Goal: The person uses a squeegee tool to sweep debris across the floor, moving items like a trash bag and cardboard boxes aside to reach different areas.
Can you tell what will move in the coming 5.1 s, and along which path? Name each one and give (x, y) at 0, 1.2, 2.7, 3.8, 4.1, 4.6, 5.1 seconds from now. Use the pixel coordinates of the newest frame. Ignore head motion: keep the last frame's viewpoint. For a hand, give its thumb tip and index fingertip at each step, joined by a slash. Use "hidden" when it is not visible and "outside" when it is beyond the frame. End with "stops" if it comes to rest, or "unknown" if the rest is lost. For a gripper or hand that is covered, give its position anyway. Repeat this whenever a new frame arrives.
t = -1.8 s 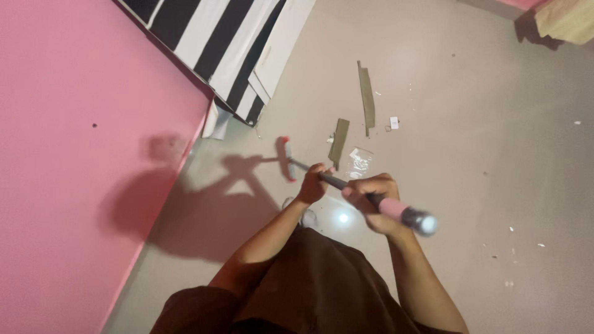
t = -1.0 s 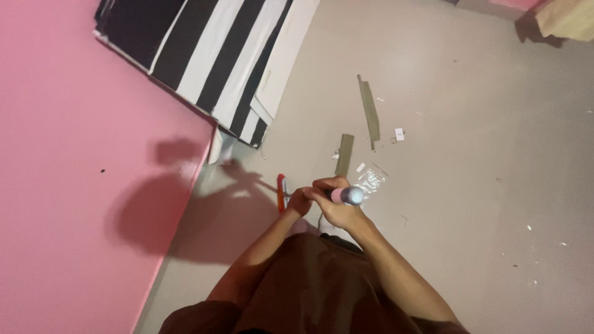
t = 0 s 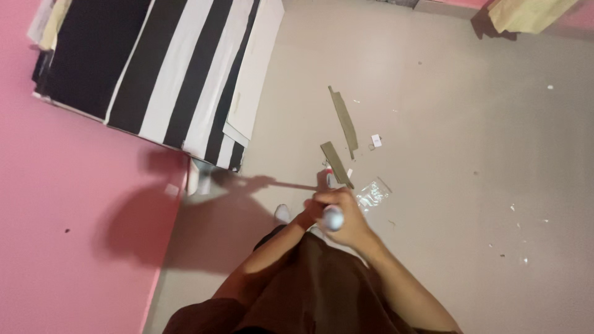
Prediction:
long-handled broom with red head: (330, 204) (335, 154) (335, 127) (344, 105) (336, 99) (340, 107) (375, 98)
left hand: (298, 199)/(309, 207) (340, 151)/(340, 154) (330, 133)/(324, 140) (349, 132)/(350, 132) (328, 119)/(322, 117) (334, 118)/(321, 123) (368, 120)/(371, 121)
right hand: (312, 213)/(320, 212) (322, 139)/(329, 147) (354, 103)/(367, 116) (338, 63)/(342, 77) (369, 65)/(372, 83) (369, 79)/(372, 93) (390, 58)/(396, 72)

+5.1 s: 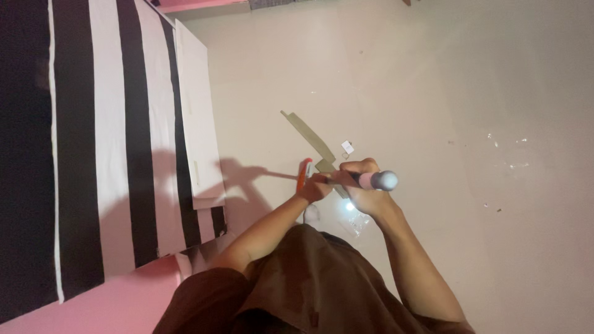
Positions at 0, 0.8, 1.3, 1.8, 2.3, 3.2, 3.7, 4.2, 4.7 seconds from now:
long-handled broom with red head: (334, 180) (338, 151) (320, 137) (342, 124) (329, 116) (322, 94) (367, 87) (377, 66) (346, 11)
left hand: (334, 182)/(337, 179) (331, 154)/(328, 157) (316, 136)/(314, 141) (347, 142)/(349, 138) (335, 139)/(340, 133) (323, 105)/(312, 112) (368, 114)/(366, 112) (374, 98)/(368, 94) (332, 42)/(328, 48)
right hand: (336, 174)/(348, 188) (367, 137)/(380, 155) (340, 121)/(346, 136) (340, 99)/(339, 107) (317, 88)/(335, 101) (343, 64)/(350, 78) (375, 40)/(388, 54) (380, 29)/(378, 36) outside

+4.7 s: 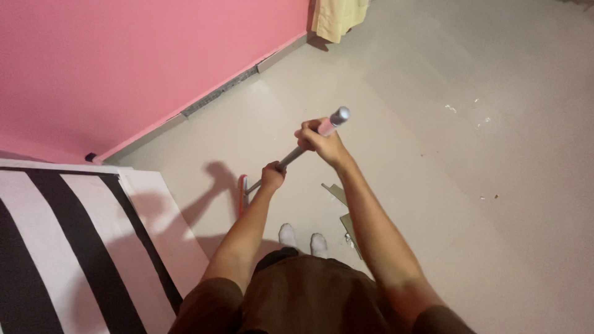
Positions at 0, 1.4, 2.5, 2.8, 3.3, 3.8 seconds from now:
long-handled broom with red head: (290, 158) (383, 187) (369, 142) (378, 132) (376, 118) (357, 123)
left hand: (285, 166)/(283, 171) (384, 195)/(374, 195) (359, 159)/(358, 159) (382, 154)/(382, 151) (363, 140)/(360, 139) (346, 125)/(346, 125)
right hand: (298, 133)/(315, 143) (400, 184)/(405, 192) (403, 115)/(408, 131) (384, 106)/(392, 115) (411, 88)/(416, 101) (394, 111)/(392, 123)

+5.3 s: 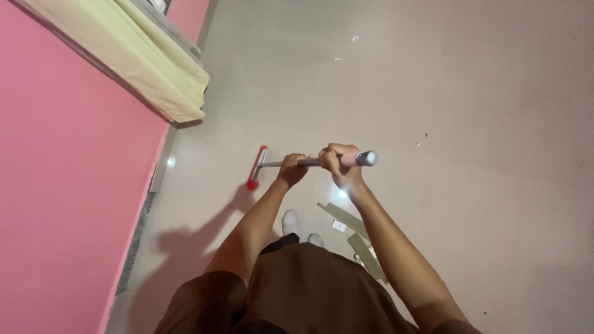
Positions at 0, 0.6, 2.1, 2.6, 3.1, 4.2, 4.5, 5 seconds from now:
long-handled broom with red head: (309, 162) (336, 171) (339, 126) (351, 100) (321, 90) (331, 59) (310, 67) (361, 51)
left hand: (312, 156)/(305, 166) (345, 180)/(342, 183) (343, 137)/(348, 136) (350, 109)/(349, 113) (316, 96)/(313, 103) (332, 82)/(328, 89) (304, 81)/(300, 86) (354, 75)/(351, 78)
right hand: (329, 153)/(336, 168) (332, 163)/(346, 168) (344, 97)/(358, 113) (371, 63)/(382, 80) (338, 60)/(346, 75) outside/(359, 23) (339, 31)/(342, 47) (390, 2)/(391, 17)

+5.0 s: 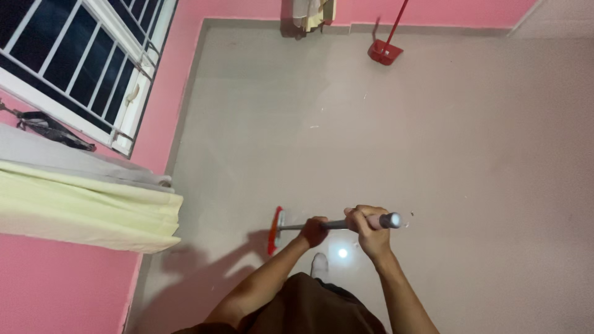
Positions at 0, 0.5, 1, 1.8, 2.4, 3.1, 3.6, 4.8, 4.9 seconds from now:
long-handled broom with red head: (332, 225) (374, 215) (388, 196) (366, 179) (339, 172) (352, 137) (380, 138) (437, 116) (428, 109)
left hand: (330, 224)/(327, 227) (382, 228)/(381, 227) (382, 202)/(381, 204) (363, 192)/(360, 195) (361, 184)/(361, 188) (348, 143)/(340, 152) (370, 151)/(367, 155) (417, 140)/(422, 142) (407, 129)/(408, 131)
right hand: (353, 211)/(358, 230) (370, 198)/(383, 215) (414, 171)/(431, 193) (385, 147)/(391, 164) (325, 151)/(318, 154) (387, 103)/(383, 120) (408, 104)/(412, 119) (470, 70)/(480, 86) (471, 70)/(481, 84)

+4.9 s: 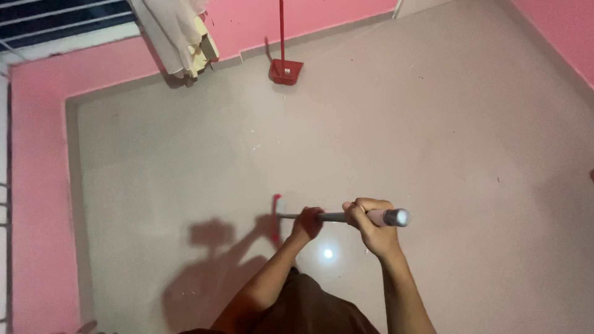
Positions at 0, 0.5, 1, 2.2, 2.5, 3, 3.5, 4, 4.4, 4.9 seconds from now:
long-handled broom with red head: (329, 217) (318, 200) (329, 188) (371, 159) (410, 166) (442, 174) (460, 147) (407, 120) (426, 117) (444, 106)
left hand: (322, 215)/(323, 216) (315, 204)/(316, 205) (346, 197)/(344, 201) (352, 166)/(353, 164) (388, 179)/(390, 177) (435, 198)/(433, 197) (445, 171)/(441, 172) (388, 133)/(388, 134) (405, 143)/(407, 144) (438, 139)/(438, 142)
right hand: (350, 205)/(366, 227) (330, 177)/(337, 196) (313, 163)/(322, 180) (406, 133)/(414, 149) (448, 134)/(457, 152) (461, 136)/(469, 149) (487, 108)/(486, 114) (449, 95)/(453, 107) (464, 71)/(469, 83) (462, 59)/(473, 67)

